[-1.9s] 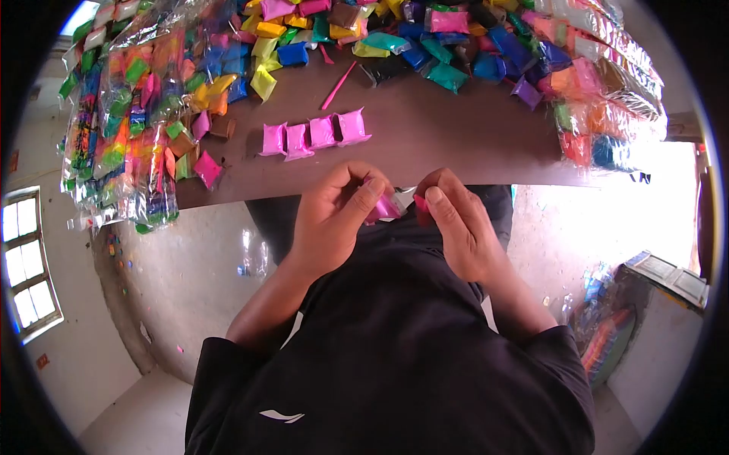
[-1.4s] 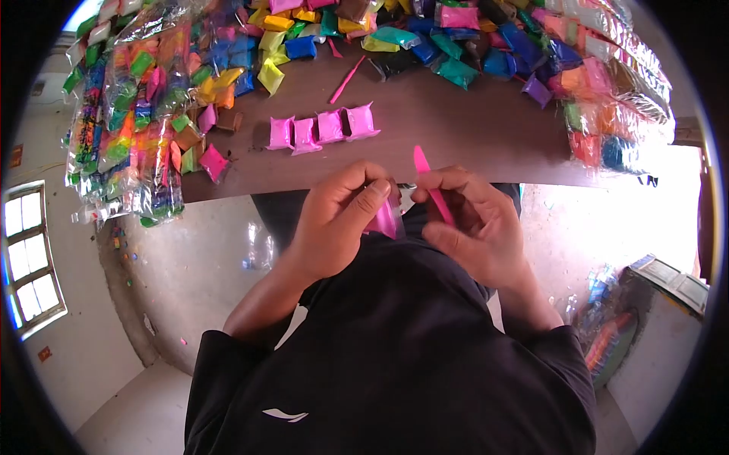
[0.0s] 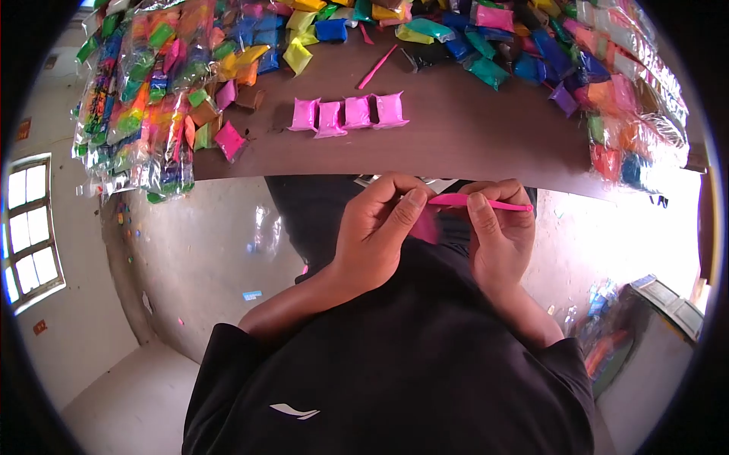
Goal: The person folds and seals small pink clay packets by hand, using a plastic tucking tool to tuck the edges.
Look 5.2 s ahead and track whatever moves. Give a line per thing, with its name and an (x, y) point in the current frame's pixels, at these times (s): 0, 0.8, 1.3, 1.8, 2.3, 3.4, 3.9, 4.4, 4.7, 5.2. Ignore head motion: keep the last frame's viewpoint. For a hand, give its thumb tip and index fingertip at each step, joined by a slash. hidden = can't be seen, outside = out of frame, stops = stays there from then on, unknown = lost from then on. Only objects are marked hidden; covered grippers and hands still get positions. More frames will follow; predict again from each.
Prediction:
pink clay packet: (423, 225) (420, 224) (420, 221) (424, 230) (422, 219) (413, 214) (413, 212) (423, 217) (421, 218) (425, 222)
pink plastic tucking tool: (478, 202) (486, 205) (490, 210) (492, 226) (482, 223) (473, 215) (474, 213) (486, 212) (504, 214) (491, 212)
left hand: (416, 194)/(430, 195) (408, 192)/(419, 196) (406, 186)/(420, 193) (407, 189)/(422, 200) (409, 191)/(415, 194) (427, 222)/(429, 195) (430, 216)/(431, 202) (424, 210)/(429, 204) (415, 203)/(428, 199) (422, 206)/(431, 201)
right hand: (474, 199)/(482, 198) (478, 204)/(465, 189) (484, 209)/(469, 198) (480, 224)/(470, 209) (448, 225)/(449, 213) (425, 235)/(436, 235) (428, 232)/(439, 232) (445, 219)/(445, 221) (505, 204)/(476, 200) (490, 208)/(471, 201)

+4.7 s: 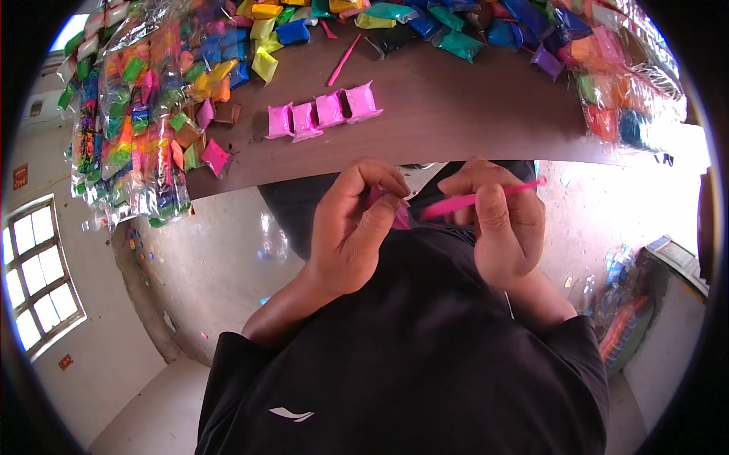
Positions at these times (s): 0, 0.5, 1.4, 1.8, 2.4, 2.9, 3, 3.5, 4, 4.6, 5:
pink clay packet: (393, 212) (397, 216) (396, 220) (401, 221) (396, 219) (402, 229) (408, 232) (401, 224) (399, 219) (398, 220) (390, 205)
pink plastic tucking tool: (481, 197) (466, 197) (448, 189) (448, 186) (447, 199) (446, 195) (449, 187) (469, 180) (455, 201) (468, 191) (558, 152)
left hand: (385, 197)/(398, 191) (390, 200)/(400, 192) (386, 182)/(396, 189) (393, 182)/(398, 190) (395, 182)/(396, 191) (406, 193)/(400, 199) (407, 196)/(402, 202) (403, 191)/(395, 195) (398, 186)/(393, 191) (396, 188)/(395, 194) (383, 175)/(386, 181)
right hand: (479, 186)/(448, 186) (463, 192)/(442, 187) (439, 191)/(421, 201) (442, 187)/(421, 187) (437, 197)/(419, 195) (429, 197)/(420, 205) (433, 195)/(428, 207) (448, 182)/(434, 199) (417, 231)/(426, 233) (430, 214)/(433, 220) (518, 144)/(517, 125)

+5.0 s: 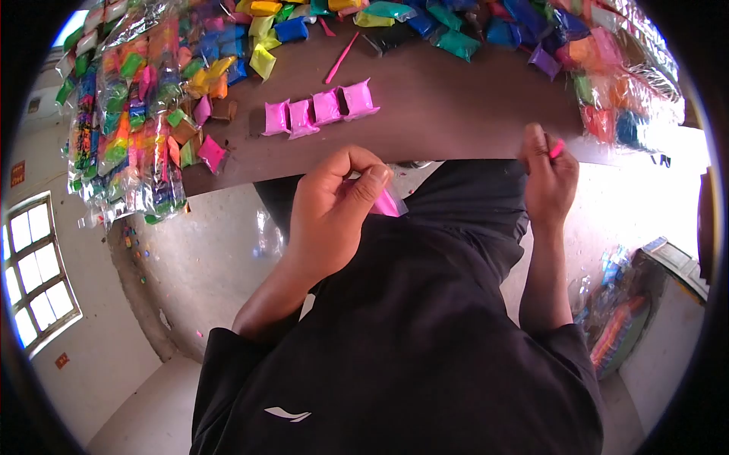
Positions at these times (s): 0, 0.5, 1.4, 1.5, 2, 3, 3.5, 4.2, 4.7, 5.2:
pink clay packet: (386, 201) (393, 194) (394, 160) (392, 159) (392, 158) (383, 94) stops
pink plastic tucking tool: (555, 151) (459, 181) (460, 191) (459, 197) (472, 194) (397, 82) (405, 86) (425, 92) (428, 153) (449, 161)
pink clay packet: (327, 107) (327, 107) (327, 107) (327, 107) (327, 107) (327, 107) (327, 107) (304, 104) (351, 143) (359, 184)
left hand: (379, 171)/(383, 177) (382, 178)/(383, 176) (389, 193)/(372, 173) (386, 190)/(371, 174) (382, 187)/(379, 179) (300, 139)/(292, 102) (307, 128)/(310, 89) (284, 112)/(313, 84) (342, 139)/(353, 115) (349, 160)/(358, 152)
right hand: (515, 143)/(514, 124) (418, 182)/(418, 172) (413, 182)/(418, 161) (411, 190)/(416, 163) (414, 189)/(422, 163) (399, 109)/(384, 72) (401, 108)/(384, 68) (385, 97)/(379, 98) (372, 168)/(375, 162) (402, 167)/(397, 175)

